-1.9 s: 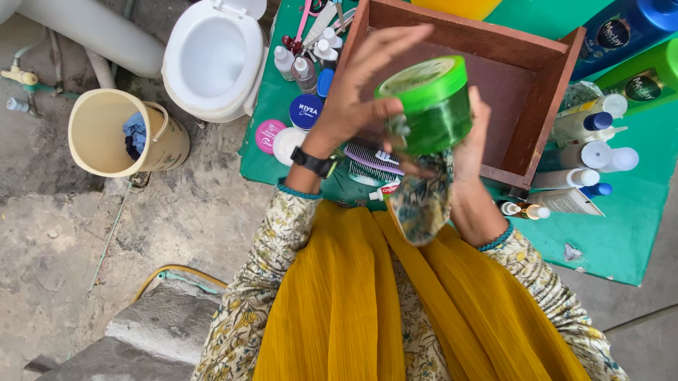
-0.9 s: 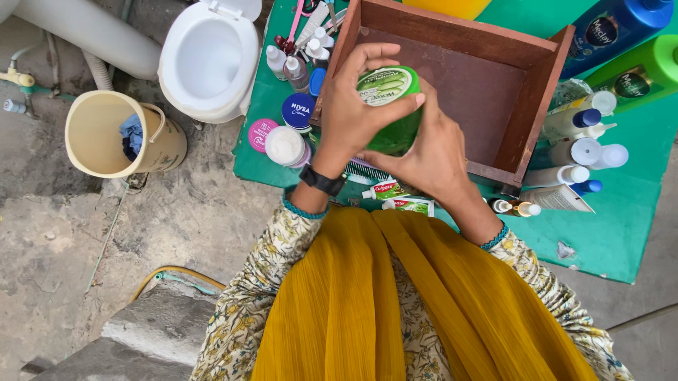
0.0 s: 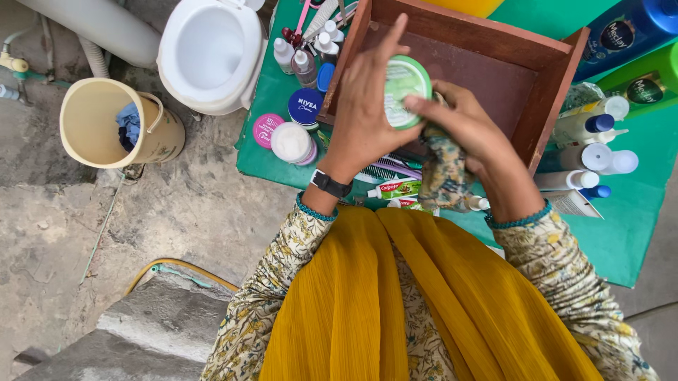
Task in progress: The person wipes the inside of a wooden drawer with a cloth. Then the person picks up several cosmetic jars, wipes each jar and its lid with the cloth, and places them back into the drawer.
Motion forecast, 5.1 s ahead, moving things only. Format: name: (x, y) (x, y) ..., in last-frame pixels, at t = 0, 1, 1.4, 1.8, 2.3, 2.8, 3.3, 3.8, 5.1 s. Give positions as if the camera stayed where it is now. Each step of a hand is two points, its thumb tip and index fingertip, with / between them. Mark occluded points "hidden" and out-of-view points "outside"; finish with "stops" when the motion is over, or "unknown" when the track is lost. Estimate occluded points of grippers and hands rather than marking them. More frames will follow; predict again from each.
green cosmetic jar: (405, 93) (392, 40) (400, 46) (403, 60) stops
translucent white jar with gold label: (291, 142) (291, 142) (291, 142) (291, 142) (305, 160) (256, 106) (283, 99) (288, 105) (280, 90)
floral patterned cloth: (445, 169) (399, 95) (408, 105) (431, 127) (406, 139) (404, 148) (406, 152) (402, 150) (419, 144)
left hand: (424, 116)/(397, 21) (388, 136)/(372, 94) (363, 124)/(350, 92) (290, 113)/(279, 94) (300, 175)/(312, 131) (279, 126)/(248, 90) (296, 115)/(275, 79) (301, 163)/(261, 108) (287, 106)/(257, 59)
right hand: (416, 93)/(408, 86) (395, 38)/(394, 52) (404, 48)/(404, 62) (414, 85)/(413, 77) (382, 104)/(379, 92) (378, 110)/(375, 100) (379, 115)/(378, 106) (375, 113)/(374, 106) (410, 87)/(413, 80)

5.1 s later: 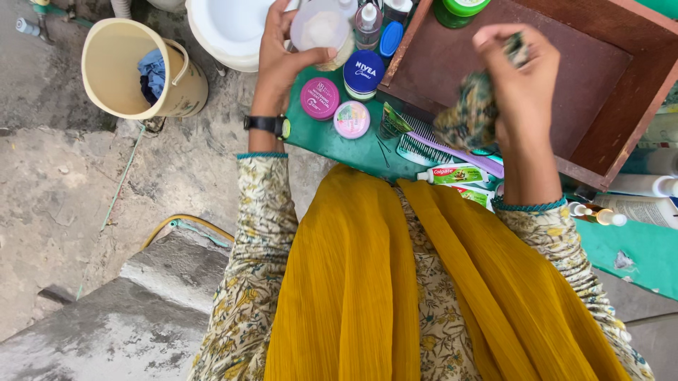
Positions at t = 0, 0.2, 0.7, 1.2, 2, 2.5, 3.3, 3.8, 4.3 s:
translucent white jar with gold label: (322, 35) (368, 38) (450, 70) (505, 65) (497, 119) (487, 129) (464, 138) (481, 136) (484, 136)
floral patterned cloth: (477, 106) (483, 74) (476, 115) (546, 100) (522, 143) (491, 179) (473, 191) (491, 188) (515, 164)
left hand: (328, 55)/outside (331, 37)/(354, 9) (456, 68)/(476, 56) (461, 64)/(496, 44) (534, 140)/(463, 87) (446, 153)/(443, 76) (386, 132)/(431, 76) (486, 157)/(463, 112) (524, 158)/(453, 116)
right hand: (478, 37)/(482, 29) (532, 39)/(536, 3) (497, 39)/(482, 30) (624, 47)/(566, 61) (558, 114)/(504, 104) (527, 126)/(493, 103) (508, 126)/(464, 119) (530, 104)/(478, 111) (558, 103)/(515, 87)

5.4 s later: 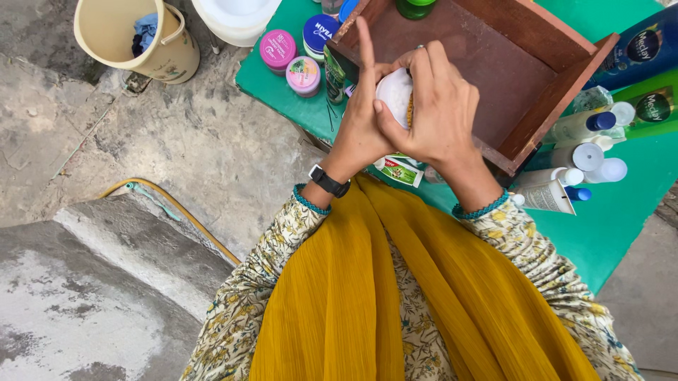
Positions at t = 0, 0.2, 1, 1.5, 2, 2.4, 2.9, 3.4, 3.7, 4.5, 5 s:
translucent white jar with gold label: (394, 95) (396, 82) (432, 75) (369, 58) (402, 49) (410, 52) (369, 60) (367, 60) (367, 60) (393, 67) (390, 76)
floral patterned cloth: (411, 106) (438, 96) (382, 41) (442, 80) (427, 97) (421, 125) (439, 91) (426, 78) (419, 60) (396, 150) (390, 151)
left hand: (423, 119)/(356, 27) (414, 103)/(332, 18) (419, 103)/(364, 24) (383, 83)/(353, 12) (355, 58)/(366, 15) (365, 63)/(377, 17) (334, 70)/(354, 35) (387, 102)/(342, 40) (377, 104)/(340, 41) (424, 113)/(404, 14) (376, 88)/outside
right hand: (379, 102)/(408, 77) (454, 41)/(439, 49) (355, 108)/(345, 51) (427, 67)/(426, 36) (388, 93)/(421, 34) (424, 95)/(412, 40) (420, 78)/(426, 50) (426, 87)/(417, 56) (413, 91)/(393, 72) (380, 124)/(407, 52) (371, 125)/(396, 58)

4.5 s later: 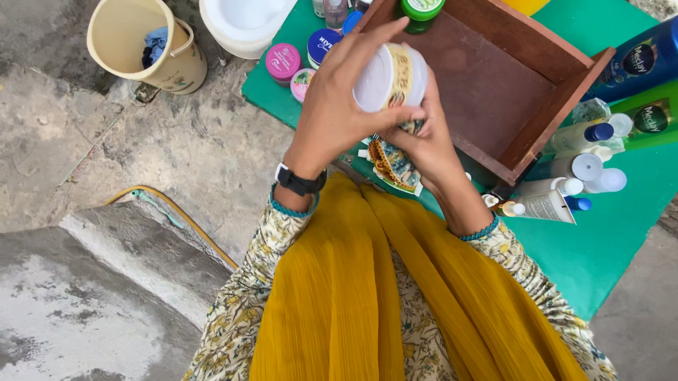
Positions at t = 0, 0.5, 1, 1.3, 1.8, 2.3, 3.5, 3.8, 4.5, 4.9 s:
translucent white jar with gold label: (391, 78) (389, 87) (381, 100) (387, 120) (360, 102) (343, 93) (345, 88) (352, 85) (349, 78) (340, 76)
floral patterned cloth: (394, 159) (388, 160) (379, 170) (382, 181) (388, 173) (393, 147) (387, 146) (378, 170) (416, 123) (419, 132)
left hand: (421, 123)/(401, 28) (373, 99)/(355, 14) (377, 109)/(402, 17) (398, 111)/(423, 36) (356, 74)/(366, 69) (320, 61)/(336, 54) (345, 73)/(337, 70) (341, 71)/(346, 69) (318, 66)/(364, 50) (312, 64)/(361, 49)
right hand: (378, 133)/(405, 64) (369, 134)/(395, 70) (367, 138)/(358, 112) (366, 148)/(357, 123) (352, 143)/(372, 76) (381, 146)/(421, 62) (380, 150)/(398, 65) (371, 152)/(369, 84) (414, 119)/(437, 37) (418, 110)/(437, 49)

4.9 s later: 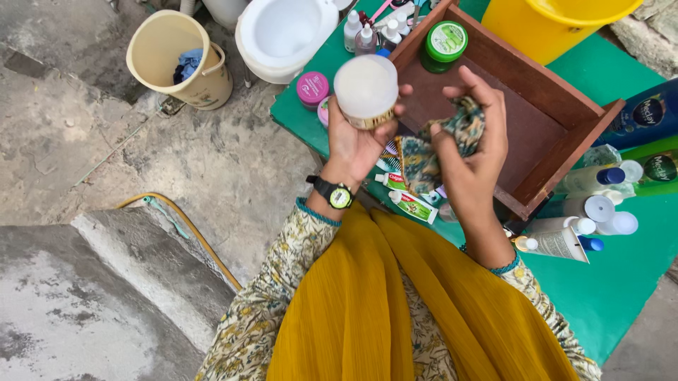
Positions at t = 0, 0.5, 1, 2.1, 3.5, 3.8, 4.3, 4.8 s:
translucent white jar with gold label: (367, 92) hidden hidden hidden (380, 53) (396, 55) (415, 71) (419, 49)
floral patterned cloth: (440, 146) (405, 65) (392, 75) (376, 22) (406, 43) (431, 89) (441, 113) (434, 112)
left hand: (342, 79)/(389, 69) (368, 101)/(401, 99) (353, 95)/(381, 84) (355, 70)/(388, 68) (387, 67)/(390, 44) (417, 90)/(389, 22) (425, 111)/(416, 30) (425, 92)/(419, 18)
right hand: (440, 126)/(462, 71) (370, 123)/(362, 76) (359, 134)/(349, 85) (359, 87)/(351, 56) (407, 65)/(416, 26) (442, 65)/(419, 51) (446, 83)/(427, 69) (453, 91)/(430, 79)

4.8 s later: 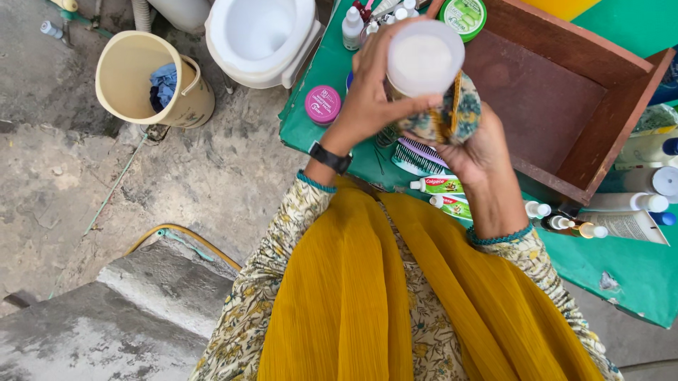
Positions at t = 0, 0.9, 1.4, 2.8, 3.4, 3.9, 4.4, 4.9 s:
translucent white jar with gold label: (424, 62) hidden hidden (434, 54) (497, 98) (442, 90) (465, 54) (433, 73)
floral patterned cloth: (447, 116) (415, 63) (418, 65) (491, 50) (546, 104) (512, 145) (476, 110) (441, 115)
left hand: (438, 107)/(417, 28) (430, 108)/(385, 25) (442, 108)/(383, 17) (426, 50)/(452, 41) (486, 94)/(493, 80) (464, 115)/(429, 56) (414, 71)/(400, 1) (346, 96)/(349, 57)
right hand: (465, 91)/(436, 82) (394, 102)/(402, 46) (407, 100)/(404, 53) (466, 114)/(475, 80) (513, 132)/(529, 111) (534, 96)/(521, 80) (472, 59)/(473, 65) (441, 68)/(440, 81)

